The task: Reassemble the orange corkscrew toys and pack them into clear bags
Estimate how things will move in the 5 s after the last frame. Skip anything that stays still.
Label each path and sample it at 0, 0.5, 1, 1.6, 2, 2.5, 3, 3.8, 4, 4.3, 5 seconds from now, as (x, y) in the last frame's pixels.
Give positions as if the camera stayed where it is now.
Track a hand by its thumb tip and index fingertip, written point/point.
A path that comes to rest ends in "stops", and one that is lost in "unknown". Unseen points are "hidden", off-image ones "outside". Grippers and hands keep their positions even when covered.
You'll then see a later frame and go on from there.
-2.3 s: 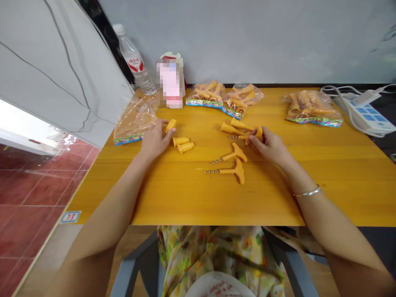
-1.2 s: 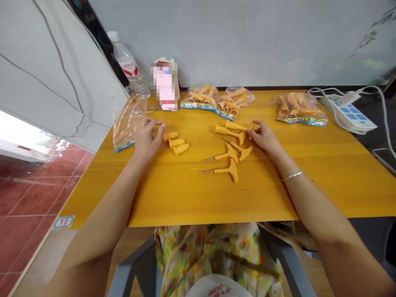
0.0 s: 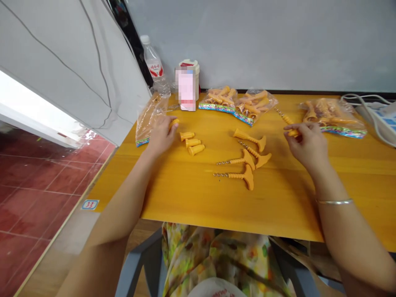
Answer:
orange T-handle corkscrew: (291, 128) (274, 136) stops
orange T-handle corkscrew: (256, 141) (256, 141) (259, 141) (242, 159) (238, 167) (270, 143) (263, 142) (259, 144) (263, 147) stops
orange plastic corkscrew sleeve: (175, 122) (181, 137) (177, 137) stops
orange plastic corkscrew sleeve: (241, 134) (241, 134) (241, 134) (223, 157) (219, 166) (188, 141) (171, 120) (174, 133) (168, 132) stops
left hand: (176, 124)/(177, 120) (177, 137)/(182, 130) (177, 132)/(188, 124) (219, 156)/(221, 152) (223, 168)/(218, 163) (201, 141)/(197, 143) (174, 124)/(174, 114) (169, 131)/(174, 129) (168, 128)/(173, 126) (160, 121)/(167, 117) (164, 121)/(165, 118)
right hand: (287, 135)/(284, 129) (283, 145)/(272, 138) (257, 141)/(256, 135) (234, 161)/(232, 151) (234, 174)/(227, 173) (266, 143)/(260, 141) (261, 144)/(259, 140) (261, 143)/(260, 142) (273, 136)/(270, 133) (285, 130)/(283, 124) (291, 134)/(290, 128)

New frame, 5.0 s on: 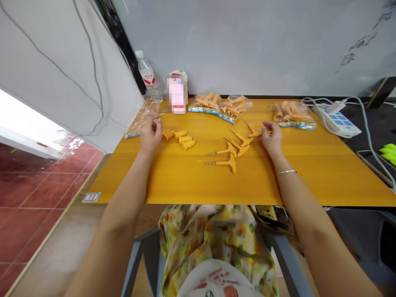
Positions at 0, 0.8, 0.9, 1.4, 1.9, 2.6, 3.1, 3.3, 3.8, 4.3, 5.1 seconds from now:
orange T-handle corkscrew: (225, 163) (221, 161) (221, 158) (223, 162) (221, 163) (224, 172) (220, 163) (222, 160) (223, 168) (221, 165) (222, 163)
orange plastic corkscrew sleeve: (188, 144) (186, 145) (189, 148) (203, 162) (210, 163) (212, 168) (208, 164) stops
left hand: (159, 119)/(160, 118) (192, 155)/(190, 145) (190, 157)/(190, 149) (200, 171)/(204, 164) (210, 170)/(211, 162) (215, 175)/(212, 169) (211, 170)/(209, 164) (212, 170)/(209, 165) (215, 174)/(211, 168) (212, 171)/(209, 164) (212, 171)/(212, 164)
right hand: (263, 128)/(262, 124) (225, 171)/(222, 163) (225, 171)/(222, 163) (226, 170)/(223, 164) (226, 170)/(220, 163) (229, 172)/(224, 161) (227, 173)/(226, 172) (237, 166)/(229, 163) (226, 173)/(229, 179) (224, 177)/(224, 169) (225, 173)/(223, 162)

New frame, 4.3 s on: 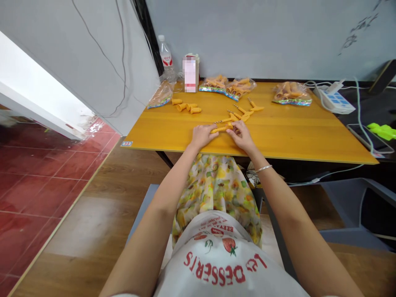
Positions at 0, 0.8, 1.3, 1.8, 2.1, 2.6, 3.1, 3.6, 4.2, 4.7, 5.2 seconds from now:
right hand: (227, 129)/(228, 129) (228, 128)/(228, 124) (230, 127)/(230, 119) (227, 128)/(228, 131) (232, 125)/(230, 127) (225, 130)/(229, 134) (226, 131)/(226, 130) (230, 127)/(228, 125) (233, 124)/(232, 126) (227, 131)/(229, 122) (232, 127)/(234, 127)

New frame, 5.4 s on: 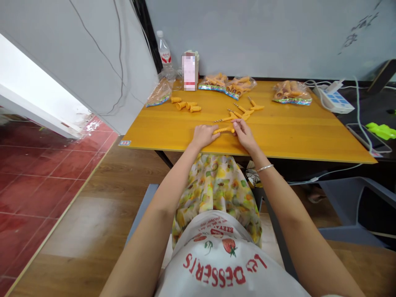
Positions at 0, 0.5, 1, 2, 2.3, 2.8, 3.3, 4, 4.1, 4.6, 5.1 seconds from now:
orange T-handle corkscrew: (228, 118) (228, 118) (228, 118) (228, 116) (230, 103) (232, 96) (237, 86) (235, 92) (234, 88) (240, 88) (241, 90)
orange plastic corkscrew sleeve: (196, 109) (196, 109) (196, 109) (196, 109) (194, 112) (191, 118) (221, 112) (217, 112) (217, 112) (217, 115) (219, 117)
left hand: (219, 133)/(215, 131) (219, 134)/(216, 131) (219, 134)/(216, 131) (202, 109)/(201, 107) (208, 108)/(208, 110) (194, 115)/(193, 113) (223, 111)/(223, 110) (226, 106)/(221, 109) (226, 105)/(222, 109) (227, 109)/(223, 112) (229, 112)/(225, 109)
right hand: (234, 122)/(232, 124) (231, 133)/(228, 125) (232, 128)/(228, 127) (233, 119)/(229, 118) (233, 111)/(228, 110) (233, 112)/(230, 107) (234, 96)/(235, 96) (236, 98)/(233, 98) (239, 95)/(230, 100) (250, 89)/(239, 100) (250, 90)/(243, 102)

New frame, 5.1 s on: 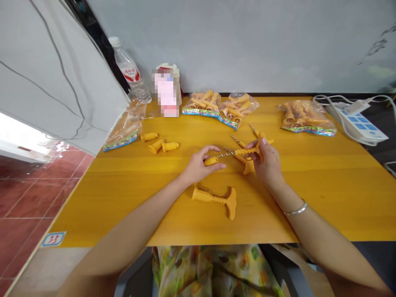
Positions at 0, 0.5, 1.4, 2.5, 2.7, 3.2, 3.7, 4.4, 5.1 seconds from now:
orange T-handle corkscrew: (249, 151) (231, 157) (228, 159) (226, 158) (227, 160) (227, 160) (228, 161) (225, 159) (220, 162)
orange plastic corkscrew sleeve: (211, 161) (213, 162) (210, 162) (209, 161) (210, 162) (211, 163) (212, 164) (210, 162) (202, 161)
left hand: (226, 166)/(219, 154) (225, 167)/(222, 162) (220, 162)/(218, 160) (219, 161)/(216, 160) (219, 162)/(217, 160) (218, 163)/(217, 160) (221, 164)/(217, 162) (218, 161)/(215, 159) (217, 165)/(208, 170)
right hand: (260, 138)/(247, 149) (232, 152)/(228, 144) (234, 149)/(232, 163) (236, 155)/(225, 148) (232, 158)/(225, 150) (226, 162)/(229, 158) (226, 159)/(236, 176) (228, 158)/(225, 156) (237, 156)/(232, 145)

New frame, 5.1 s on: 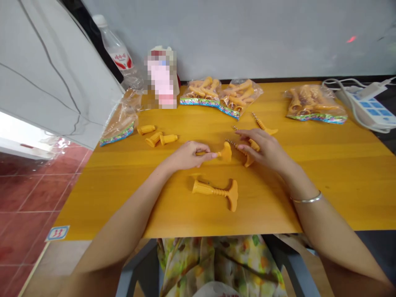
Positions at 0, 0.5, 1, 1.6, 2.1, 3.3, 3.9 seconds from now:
orange T-handle corkscrew: (221, 153) (216, 167) (222, 172) stops
orange T-handle corkscrew: (246, 153) (245, 152) (247, 143) (237, 145) (225, 151) (223, 153) (221, 152)
orange plastic corkscrew sleeve: (202, 153) (196, 170) (202, 178) stops
orange plastic corkscrew sleeve: (169, 139) (169, 139) (176, 137) (202, 148) (204, 153) (206, 155) (203, 153)
left hand: (218, 157)/(209, 163) (216, 160)/(207, 163) (183, 140)/(178, 134) (210, 151)/(209, 150) (216, 156)/(214, 157) (217, 158)/(213, 152) (217, 156)/(212, 151)
right hand: (239, 148)/(234, 136) (246, 162)/(239, 150) (247, 151)/(242, 146) (239, 142)/(242, 144) (231, 147)/(224, 146) (226, 155)/(223, 152) (227, 154)/(222, 151)

